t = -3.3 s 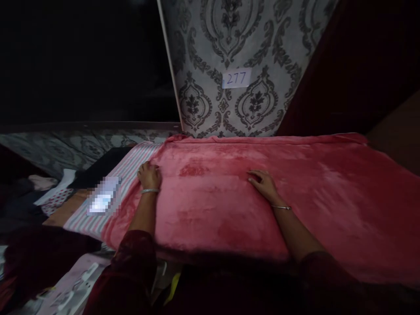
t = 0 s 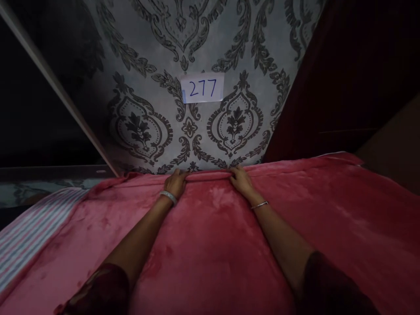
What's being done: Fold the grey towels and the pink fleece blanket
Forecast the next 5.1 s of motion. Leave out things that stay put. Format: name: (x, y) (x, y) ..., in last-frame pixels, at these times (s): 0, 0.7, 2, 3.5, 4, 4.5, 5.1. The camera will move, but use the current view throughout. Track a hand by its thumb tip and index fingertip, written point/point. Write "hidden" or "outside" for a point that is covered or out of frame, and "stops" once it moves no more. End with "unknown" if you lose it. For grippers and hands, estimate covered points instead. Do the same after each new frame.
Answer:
pink fleece blanket: (230, 241) (235, 239) (235, 239) (235, 239) (235, 239) outside outside
right hand: (231, 176)/(226, 171) (232, 176)/(232, 169) outside outside/(418, 218) unknown

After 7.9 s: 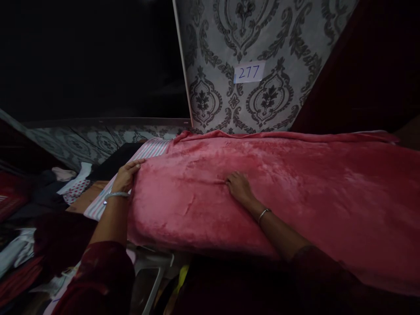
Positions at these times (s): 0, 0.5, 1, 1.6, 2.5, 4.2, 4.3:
pink fleece blanket: (272, 192) (269, 191) (254, 192) (252, 188) (243, 184) (273, 196) (273, 197)
left hand: (143, 167)/(145, 163) (181, 172)/(183, 168) (221, 176)/(222, 178) (218, 166)/(218, 168) (218, 169)/(213, 174) (178, 181)/(181, 181) (176, 176)/(179, 176)
right hand: (227, 182)/(225, 183) (228, 181)/(225, 183) (232, 176)/(231, 174) (279, 188)/(283, 171) (292, 173)/(286, 175) (304, 179)/(302, 189) (308, 173)/(310, 186)

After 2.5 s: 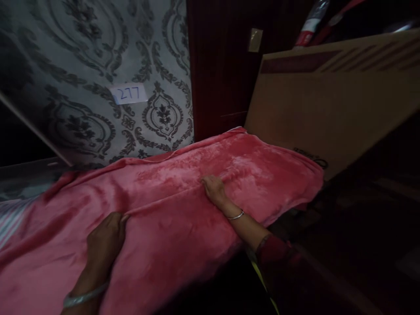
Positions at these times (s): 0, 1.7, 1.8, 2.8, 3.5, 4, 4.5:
pink fleece blanket: (171, 210) (194, 216) (194, 217) (192, 221) (193, 239) (169, 231) (176, 221)
left hand: (126, 216)/(123, 224) (54, 276)/(65, 268) (43, 271)/(58, 262) (25, 314)/outside outside unknown
right hand: (202, 181)/(200, 184) (209, 184)/(213, 191) (208, 179)/(215, 187) (218, 202)/(223, 199) (238, 171)/(237, 171) (233, 139)/(231, 139) (207, 162)/(207, 164)

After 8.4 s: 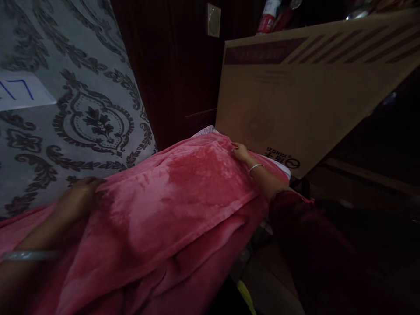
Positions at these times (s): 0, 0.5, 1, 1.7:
pink fleece blanket: (151, 219) (139, 228) (131, 241) (127, 252)
left hand: (106, 189)/(108, 184) (158, 265)/(159, 255) (145, 262)/(150, 247) (157, 295)/(171, 279)
right hand: (230, 150)/(228, 146) (257, 176)/(254, 175) (256, 180)/(255, 175) (262, 180)/(265, 180)

